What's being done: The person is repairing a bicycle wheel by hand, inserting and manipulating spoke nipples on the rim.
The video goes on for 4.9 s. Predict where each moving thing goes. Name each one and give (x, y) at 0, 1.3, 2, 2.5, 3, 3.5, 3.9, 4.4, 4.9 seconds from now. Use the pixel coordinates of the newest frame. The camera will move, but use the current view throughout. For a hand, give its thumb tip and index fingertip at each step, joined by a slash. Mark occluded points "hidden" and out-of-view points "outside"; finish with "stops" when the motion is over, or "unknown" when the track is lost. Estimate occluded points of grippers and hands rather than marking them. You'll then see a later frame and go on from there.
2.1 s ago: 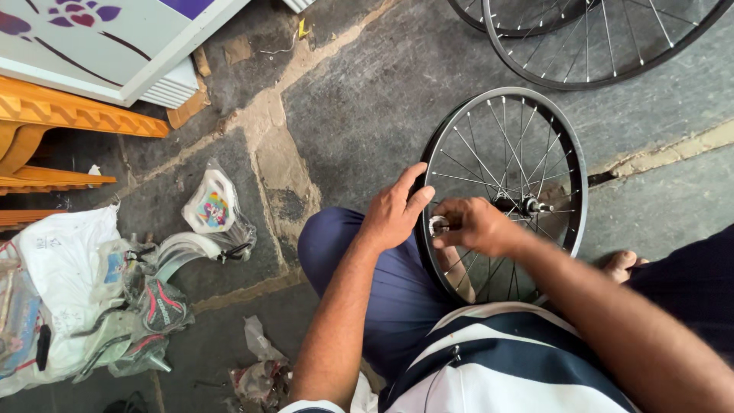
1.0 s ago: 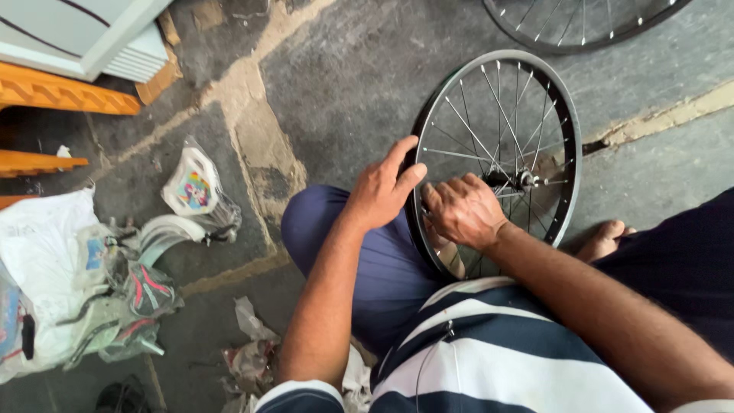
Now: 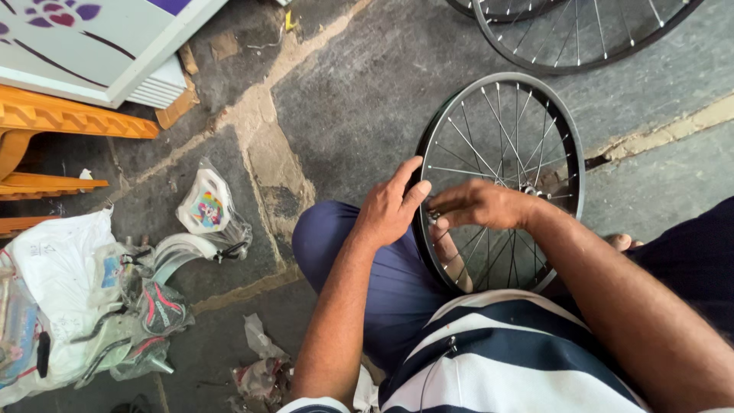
round metal spoke wrench: (435, 216) hidden (432, 217) (457, 218) (449, 220) (440, 221) (440, 222) (441, 225) (454, 226)
left hand: (425, 183)/(418, 157) (422, 184)/(412, 157) (423, 184)/(413, 155) (436, 185)/(427, 155) (433, 186)/(425, 156) (428, 185)/(418, 157) (429, 186)/(418, 157) (438, 139)/(434, 120) (413, 175)/(406, 152)
right hand: (439, 225)/(430, 206) (432, 232)/(437, 214) (434, 232)/(429, 212) (451, 224)/(453, 209) (438, 224)/(443, 214) (437, 238)/(431, 211) (441, 236)/(434, 208) (440, 241)/(438, 229) (448, 241)/(444, 235)

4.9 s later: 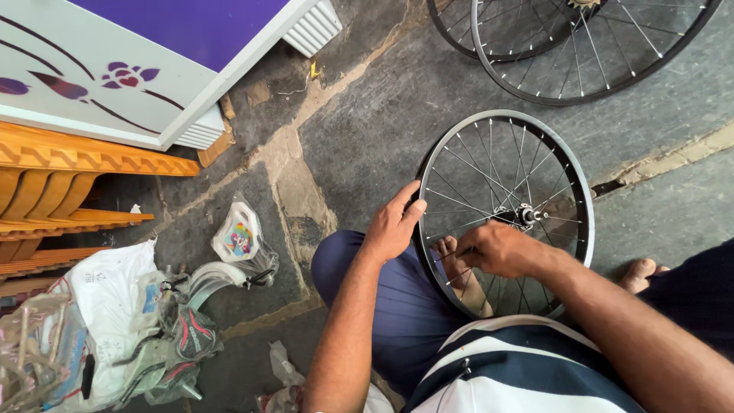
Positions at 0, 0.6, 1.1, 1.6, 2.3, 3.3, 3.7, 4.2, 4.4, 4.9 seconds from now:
round metal spoke wrench: (464, 252) (437, 235) (443, 237) stops
right hand: (459, 267)/(456, 261) (443, 241)/(440, 233) (438, 251)/(442, 230) (438, 254)/(435, 225) (440, 251)/(443, 229) (444, 255)/(446, 239) (442, 261)/(440, 236) (443, 256)/(449, 241) (442, 256)/(444, 230) (441, 258)/(441, 239)

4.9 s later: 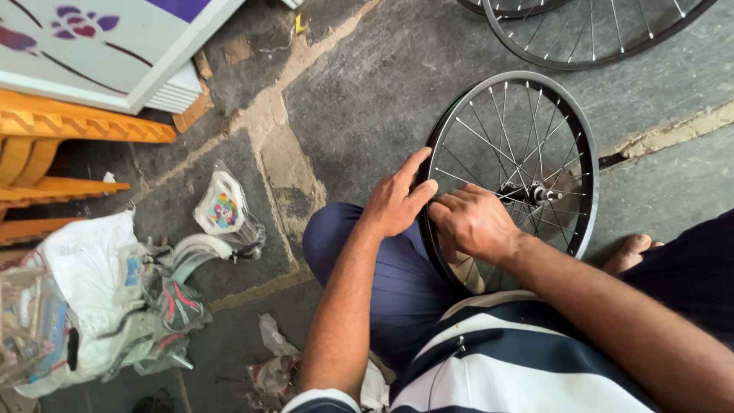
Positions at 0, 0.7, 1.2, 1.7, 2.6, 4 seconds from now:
left hand: (432, 185)/(424, 148) (429, 186)/(421, 147) (440, 153)/(432, 130) (432, 183)/(421, 157) (430, 180)/(420, 156) (435, 184)/(425, 158)
right hand: (439, 238)/(440, 217) (441, 229)/(432, 208) (445, 227)/(444, 220) (438, 210)/(437, 213) (442, 223)/(438, 213) (438, 235)/(438, 214)

